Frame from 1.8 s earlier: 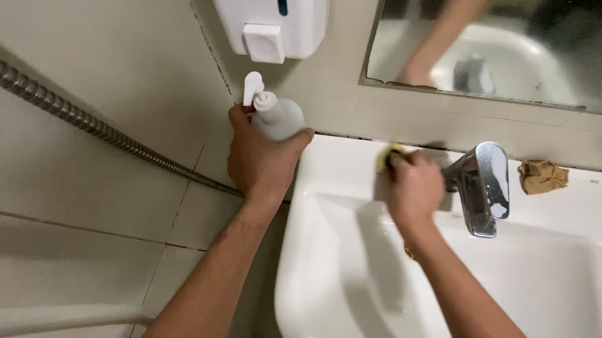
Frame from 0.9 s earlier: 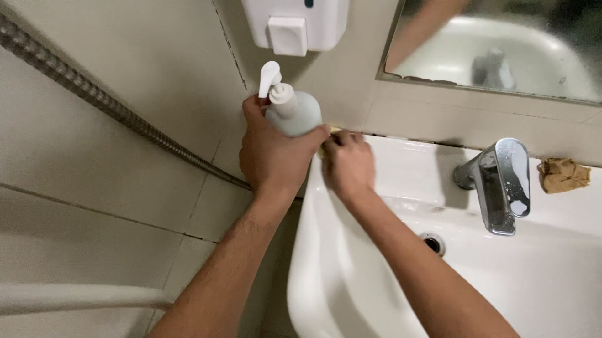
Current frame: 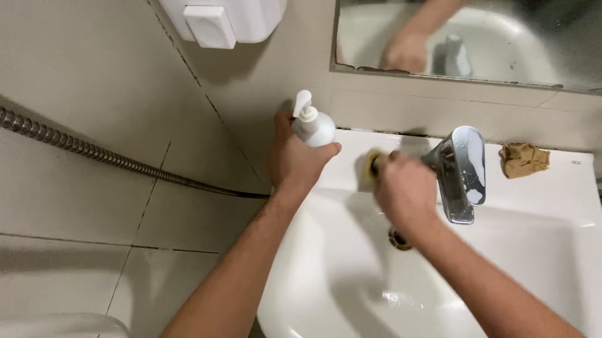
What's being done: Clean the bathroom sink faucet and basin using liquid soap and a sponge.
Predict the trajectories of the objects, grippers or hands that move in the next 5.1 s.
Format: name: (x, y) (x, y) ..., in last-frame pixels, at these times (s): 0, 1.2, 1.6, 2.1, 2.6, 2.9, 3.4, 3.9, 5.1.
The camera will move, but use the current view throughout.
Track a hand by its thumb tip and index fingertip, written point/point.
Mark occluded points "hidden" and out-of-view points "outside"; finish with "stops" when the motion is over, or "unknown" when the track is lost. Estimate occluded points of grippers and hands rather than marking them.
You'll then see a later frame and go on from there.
yellow and green sponge: (373, 165) (347, 165) (277, 178) (283, 179) (289, 179) (293, 179) (337, 179) (377, 207) (292, 238)
left hand: (338, 147)/(294, 116) (273, 175)/(246, 144) (238, 199)/(233, 176) (233, 232)/(235, 210) (237, 236)/(238, 216) (257, 231)/(253, 213) (278, 221)/(274, 202) (268, 230)/(266, 212) (265, 254)/(267, 240)
right hand: (386, 179)/(385, 169) (366, 182)/(355, 167) (293, 191)/(279, 185) (286, 231)/(272, 228) (273, 262)/(272, 254) (312, 193)/(298, 183) (344, 199)/(336, 189) (375, 214)/(380, 207) (301, 249)/(295, 237)

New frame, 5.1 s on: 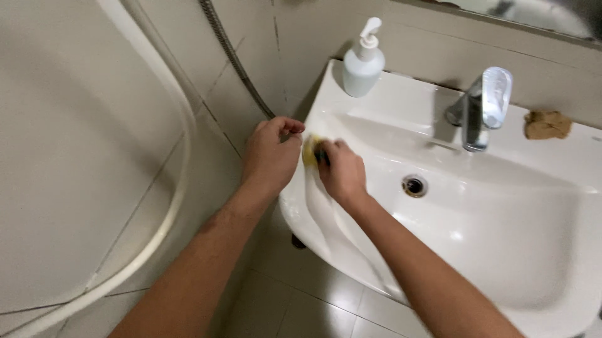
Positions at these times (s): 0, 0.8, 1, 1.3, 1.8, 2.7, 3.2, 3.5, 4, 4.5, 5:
yellow and green sponge: (315, 151) (319, 240) (357, 266) (371, 274) (394, 287) (457, 301) (459, 273) (507, 228) (435, 215) (382, 155) (414, 184)
left hand: (298, 135)/(300, 130) (335, 173)/(338, 169) (343, 171)/(344, 168) (365, 172)/(357, 173) (361, 193)/(352, 189) (463, 219)/(443, 215) (512, 233)/(488, 238) (500, 214)/(479, 226) (469, 161)/(455, 180) (440, 153)/(433, 172) (447, 136)/(442, 153)
right hand: (320, 161)/(317, 151) (319, 235)/(316, 233) (373, 275)/(363, 268) (317, 247)/(319, 240) (398, 296)/(397, 295) (476, 322)/(474, 302) (477, 286)/(474, 277) (521, 247)/(519, 237) (440, 222)/(435, 218) (383, 168)/(384, 170) (418, 192)/(417, 191)

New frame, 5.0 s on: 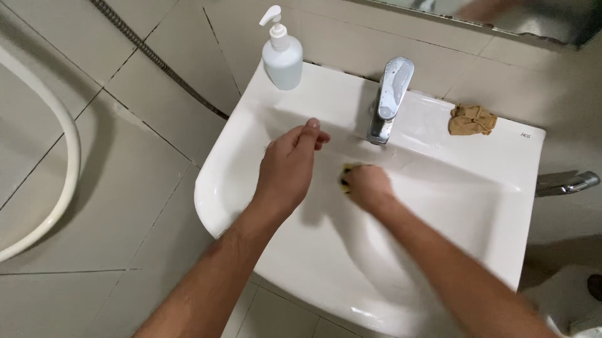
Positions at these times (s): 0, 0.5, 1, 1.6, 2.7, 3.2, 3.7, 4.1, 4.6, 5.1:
yellow and green sponge: (348, 178) (388, 204) (301, 155) (284, 152) (431, 196) (396, 157) (397, 127) (399, 123) (400, 129) (399, 117)
left hand: (314, 122)/(327, 142) (301, 109)/(317, 133) (246, 99)/(269, 127) (246, 88)/(265, 118) (359, 86)/(357, 109) (370, 81)/(369, 102) (381, 90)/(372, 105) (382, 96)/(373, 110) (386, 108)/(373, 115) (381, 108)/(370, 117)
right hand: (350, 186)/(351, 185) (389, 214)/(398, 210) (299, 164)/(295, 160) (284, 162)/(283, 158) (421, 206)/(429, 203) (403, 163)/(407, 165) (388, 151)/(389, 140) (395, 147)/(391, 139) (403, 147)/(403, 143) (402, 126)/(402, 119)

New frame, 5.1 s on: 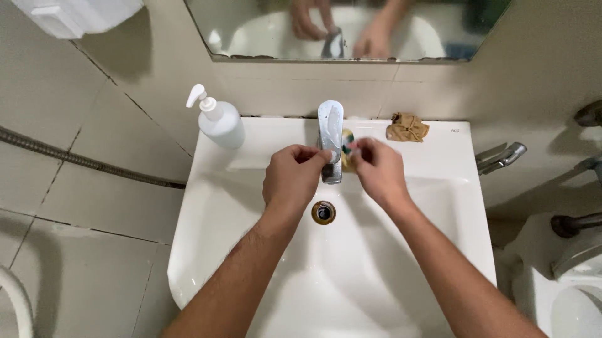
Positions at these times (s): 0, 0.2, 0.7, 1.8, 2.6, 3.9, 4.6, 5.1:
yellow and green sponge: (349, 148) (352, 152) (345, 153) (439, 165) (389, 138) (409, 136) (402, 147) (397, 154)
crumpled brown cloth: (406, 128) (406, 128) (406, 128) (381, 118) (379, 101) (368, 117) (401, 114) (370, 123)
left hand: (329, 154)/(322, 162) (326, 157)/(320, 162) (328, 156)/(321, 162) (406, 143)/(421, 134) (369, 109)/(380, 92) (368, 124)/(374, 104) (387, 128)/(394, 120) (380, 155)/(378, 136)
right hand: (355, 156)/(352, 148) (354, 153)/(353, 148) (353, 161)/(352, 154) (457, 182)/(457, 166) (395, 153)/(385, 144) (413, 148)/(409, 141) (395, 176)/(389, 171) (400, 169)/(399, 166)

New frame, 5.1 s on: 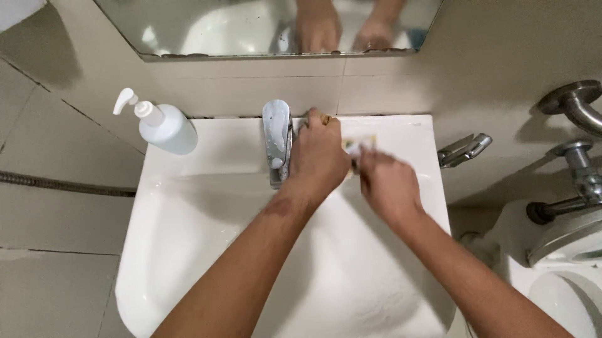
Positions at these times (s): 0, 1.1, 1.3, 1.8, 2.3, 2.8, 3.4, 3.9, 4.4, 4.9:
yellow and green sponge: (359, 150) (375, 161) (395, 123) (398, 127) (393, 123) (391, 123) (355, 149) (364, 157) (297, 165) (266, 170)
crumpled brown cloth: (325, 120) (315, 133) stops
left hand: (337, 153)/(335, 134) (288, 160)/(287, 156) (289, 161)/(289, 156) (281, 165)/(279, 164) (283, 158)/(280, 166) (283, 152)/(281, 160) (282, 155)/(279, 160) (277, 156)/(275, 160) (220, 182)/(221, 166) (146, 183)/(135, 154)
right hand: (363, 166)/(362, 163) (384, 172)/(388, 161) (399, 133)/(411, 133) (401, 142)/(406, 140) (400, 138)/(405, 131) (400, 138)/(397, 139) (374, 162)/(371, 156) (382, 169)/(380, 165) (309, 175)/(306, 173) (270, 185)/(275, 177)

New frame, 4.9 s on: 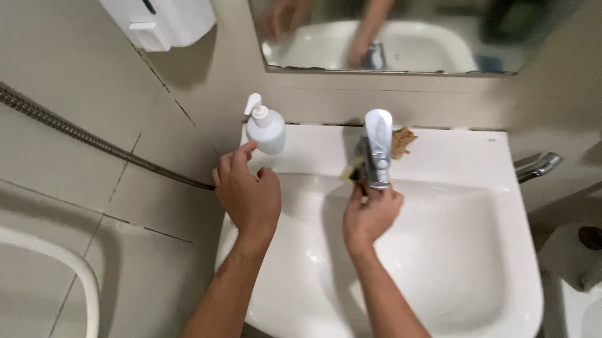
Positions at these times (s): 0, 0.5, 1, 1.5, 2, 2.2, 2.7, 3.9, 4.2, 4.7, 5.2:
white pump soap bottle: (265, 130) (268, 127) (211, 120) (207, 114) (203, 113) (200, 112) (218, 116) (276, 126) (272, 129) stops
yellow and green sponge: (354, 173) (316, 152) (322, 147) (294, 154) (271, 136) (312, 143) (275, 172) (332, 145) (318, 171) (343, 179) (344, 189)
left hand: (262, 174)/(256, 148) (292, 146)/(253, 116) (239, 130)/(203, 111) (235, 121)/(195, 105) (231, 123)/(191, 104) (229, 122)/(189, 102) (246, 125)/(211, 106) (296, 143)/(267, 108) (282, 156)/(246, 121) (273, 171)/(250, 135) (287, 175)/(266, 137)
right hand: (357, 187)/(361, 180) (317, 167)/(318, 159) (319, 171)/(326, 161) (297, 164)/(297, 156) (272, 154)/(271, 148) (311, 163)/(313, 147) (286, 188)/(276, 182) (336, 157)/(333, 150) (329, 187)/(322, 181) (345, 197)/(342, 188) (345, 190)/(345, 190)

